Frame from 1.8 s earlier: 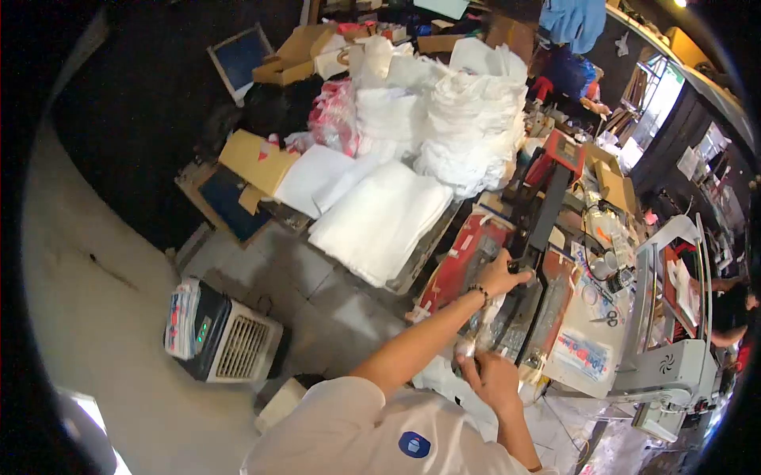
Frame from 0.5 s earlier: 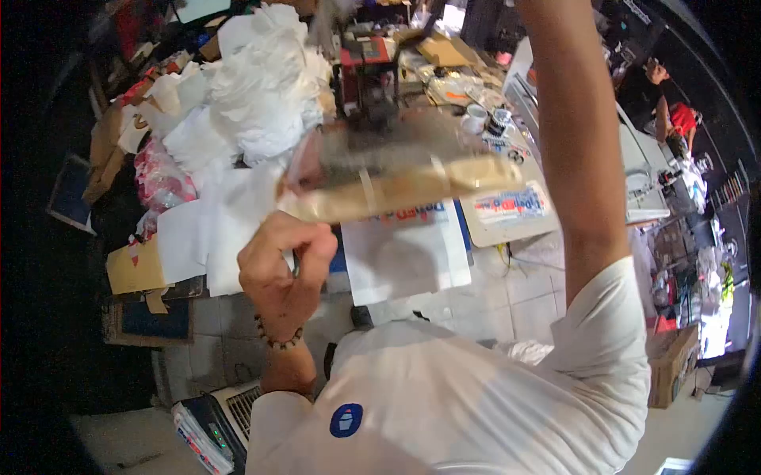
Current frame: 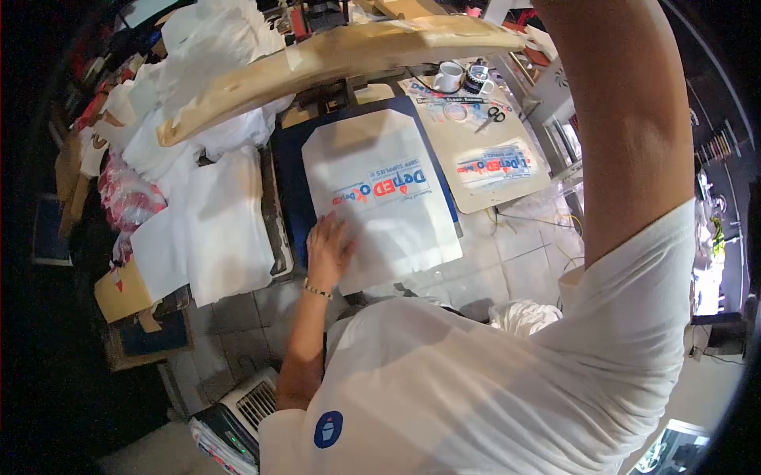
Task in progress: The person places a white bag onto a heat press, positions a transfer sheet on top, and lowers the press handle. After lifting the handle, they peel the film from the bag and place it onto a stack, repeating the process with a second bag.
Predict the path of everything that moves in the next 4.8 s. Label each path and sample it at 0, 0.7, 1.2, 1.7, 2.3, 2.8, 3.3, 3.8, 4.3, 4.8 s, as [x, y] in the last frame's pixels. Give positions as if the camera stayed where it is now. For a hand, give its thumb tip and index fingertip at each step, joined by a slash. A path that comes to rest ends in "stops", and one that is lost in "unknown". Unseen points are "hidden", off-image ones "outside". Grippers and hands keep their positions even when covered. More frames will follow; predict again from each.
heat press lid with handle: [347, 95] [331, 44] stops
white bag: [380, 199] [380, 199] [380, 199] [380, 199] [383, 195] [406, 195] [609, 345] [554, 382] [552, 380] hidden

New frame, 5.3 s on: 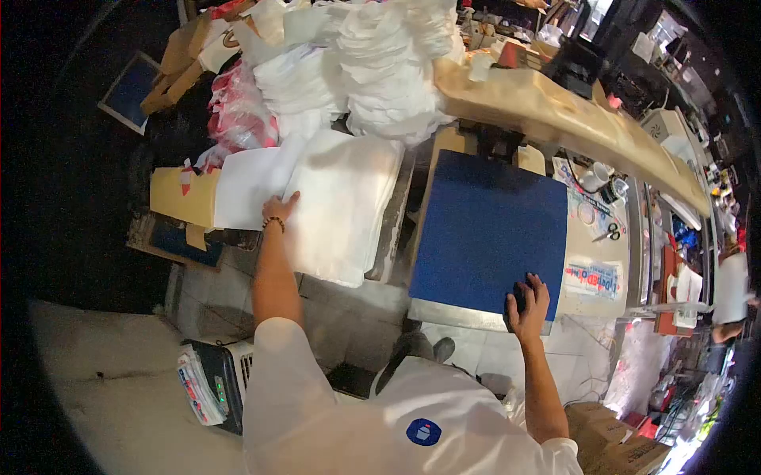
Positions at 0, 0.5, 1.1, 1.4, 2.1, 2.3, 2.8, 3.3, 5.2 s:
white bag: [337, 204] [337, 204] [396, 257] [436, 286] [496, 261] [493, 254] [497, 260] [491, 255] [491, 255]
left hand: [297, 189]/[277, 194] [297, 189]/[283, 185] [345, 326]/[342, 314] [384, 333]/[379, 309] [465, 237]/[459, 231] [464, 231]/[454, 220] [465, 256]/[439, 261] [571, 292]/[582, 247] unknown
right hand: [512, 294]/[521, 282] [512, 293]/[522, 281] [499, 307]/[514, 287] [475, 350]/[477, 313] [527, 342]/[510, 335] [519, 332]/[508, 333] [563, 306]/[568, 304] [574, 292]/[583, 275] unknown

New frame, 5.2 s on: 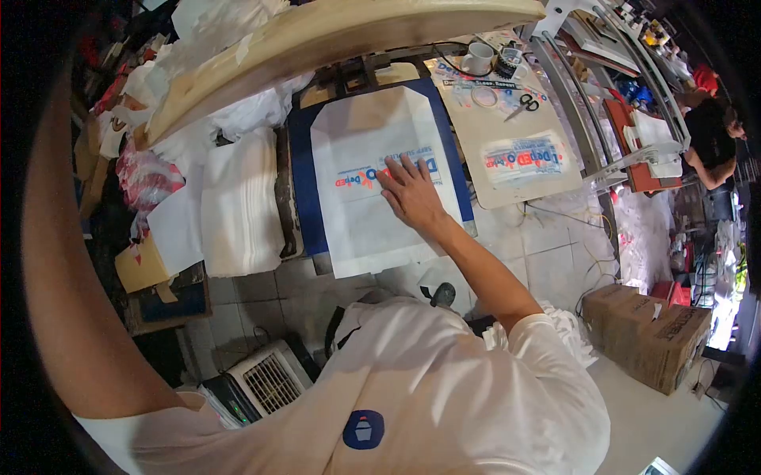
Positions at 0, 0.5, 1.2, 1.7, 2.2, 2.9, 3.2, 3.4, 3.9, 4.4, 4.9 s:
heat press lid with handle: hidden hidden [413, 190] [406, 183] [396, 180] [362, 182] [359, 178] [359, 178] [355, 182] [362, 179] [386, 170]

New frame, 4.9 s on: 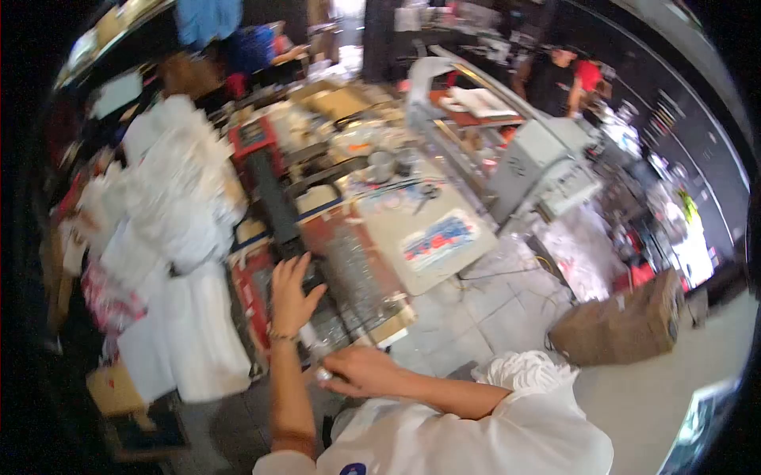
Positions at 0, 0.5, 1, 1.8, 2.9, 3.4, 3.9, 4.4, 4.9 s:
heat press lid with handle: [321, 285] [326, 281] [328, 279] [324, 286] hidden hidden [255, 172] stops
logo transfer film: hidden hidden hidden hidden [321, 285] [321, 285] [326, 285] [334, 305] hidden
left hand: [321, 286]/[305, 253] [327, 286]/[309, 254] [325, 285]/[309, 254] [296, 266]/[280, 255] unknown

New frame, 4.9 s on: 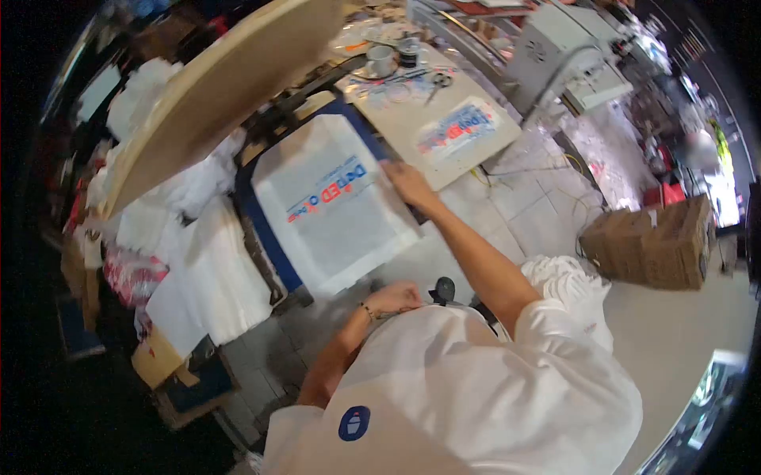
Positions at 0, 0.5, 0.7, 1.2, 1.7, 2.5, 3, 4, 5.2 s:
white bag: [333, 204] [552, 203] [637, 269] [591, 352] [590, 344] [584, 331] stops
white bag: [224, 273] [224, 273] [224, 273] [224, 273] [224, 273] [224, 273] [217, 272] [200, 282] [198, 321]
logo transfer film: [457, 129] [457, 129] [457, 129] [457, 129] [457, 129] [457, 129] [456, 133] [452, 127] [492, 139]
left hand: [415, 303]/[414, 300] [411, 303]/[411, 296] [415, 297]/[417, 291] [449, 288]/[449, 281] [361, 245]/[362, 239] [199, 294]/[198, 314] [200, 306]/[193, 320] [197, 297]/[205, 309] [205, 341]/[191, 326]
right hand: [380, 170]/[388, 170] [566, 222]/[575, 201] [618, 297]/[637, 296] [567, 347]/[563, 362] [577, 316]/[581, 318] [468, 176]/[471, 161] [455, 151]/[446, 138] [452, 138]/[459, 136] [494, 137]/[499, 136]

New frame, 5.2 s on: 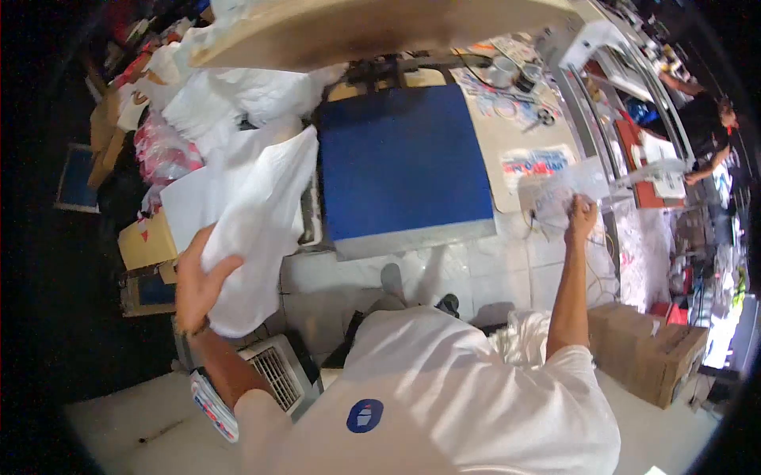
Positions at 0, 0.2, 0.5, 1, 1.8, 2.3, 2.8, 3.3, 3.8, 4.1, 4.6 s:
heat press lid with handle: [380, 30] [380, 30] [380, 30] [380, 30] [380, 30] [380, 30] [387, 36] [392, 43] [414, 166] [413, 170] [403, 168]
white bag: [256, 232] [333, 275] [411, 240] [415, 186] stops
logo transfer film: [571, 192] [568, 195] [557, 197] [597, 194] [419, 167] [420, 165] [424, 165] [428, 165] hidden hidden hidden
left hand: [236, 254]/[225, 230] [242, 279]/[234, 265] [337, 214]/[320, 208] [355, 155]/[342, 158] [347, 177]/[337, 168] outside unknown
right hand: [576, 193]/[579, 193] [566, 198]/[573, 194] [571, 198]/[580, 195] [595, 205]/[597, 193] [409, 190]/[396, 169] [408, 194]/[399, 173] unknown

